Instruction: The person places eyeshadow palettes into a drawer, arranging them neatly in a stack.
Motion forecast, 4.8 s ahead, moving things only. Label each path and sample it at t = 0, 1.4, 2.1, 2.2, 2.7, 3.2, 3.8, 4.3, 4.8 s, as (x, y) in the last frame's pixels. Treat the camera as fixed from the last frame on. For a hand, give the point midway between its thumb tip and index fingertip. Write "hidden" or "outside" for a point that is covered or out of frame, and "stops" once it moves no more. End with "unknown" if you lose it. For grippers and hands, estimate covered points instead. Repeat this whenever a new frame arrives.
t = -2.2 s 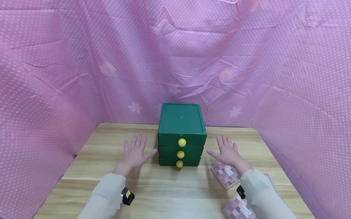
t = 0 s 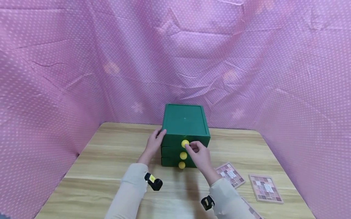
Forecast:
green drawer with yellow knob: (185, 141) (184, 140) (186, 152) (186, 153) (185, 156) (185, 159) (185, 163) stops
right hand: (185, 144) (180, 142) (182, 157) (182, 159) (181, 165) (180, 171) (181, 176) (181, 176) (184, 181)

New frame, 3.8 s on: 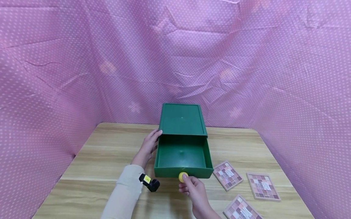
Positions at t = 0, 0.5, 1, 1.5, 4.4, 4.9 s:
right hand: (179, 175) (179, 175) (182, 180) (211, 186) unknown

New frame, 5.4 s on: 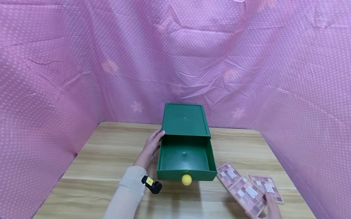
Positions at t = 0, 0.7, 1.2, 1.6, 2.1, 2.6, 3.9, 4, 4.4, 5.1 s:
pink eyeshadow palette: (248, 195) (245, 170) (237, 153) (221, 146) (202, 147) (185, 153) (176, 156) (175, 157) (174, 159) (175, 162)
right hand: (252, 200) (251, 175) (244, 158) (228, 150) (209, 149) (191, 153) (181, 154) stops

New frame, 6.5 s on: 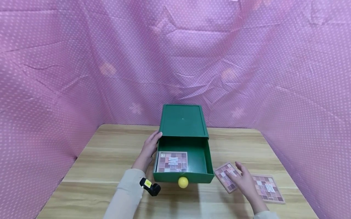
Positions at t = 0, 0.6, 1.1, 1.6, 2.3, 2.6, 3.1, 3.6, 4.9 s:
pink eyeshadow palette: (229, 177) (229, 177) (229, 177) (230, 178) (231, 180) (232, 177) (236, 162) (238, 144) (199, 140)
right hand: (229, 167) (230, 179) (230, 182) (231, 183) (236, 185) (237, 181) (243, 167) (244, 149) (209, 143)

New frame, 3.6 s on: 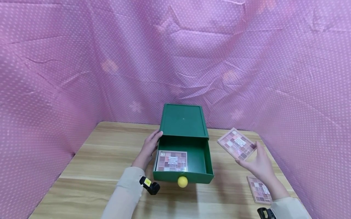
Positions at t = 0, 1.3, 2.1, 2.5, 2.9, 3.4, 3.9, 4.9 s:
pink eyeshadow palette: (237, 145) (198, 139) (180, 158) (177, 156) (175, 159) (172, 161) stops
right hand: (242, 151) (208, 144) (190, 157) (187, 156) (183, 156) (179, 157) (184, 152) (255, 159)

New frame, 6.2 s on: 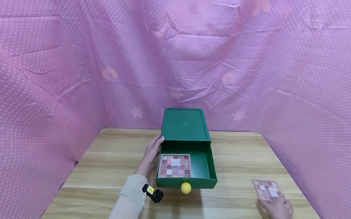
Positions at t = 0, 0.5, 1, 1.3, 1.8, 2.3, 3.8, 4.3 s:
pink eyeshadow palette: (269, 193) (269, 193) (266, 191) (256, 185) (247, 170) (241, 154) (184, 154) (179, 162)
right hand: (266, 197) (266, 201) (265, 198) (258, 190) (252, 176) (247, 160) (193, 155) (187, 160)

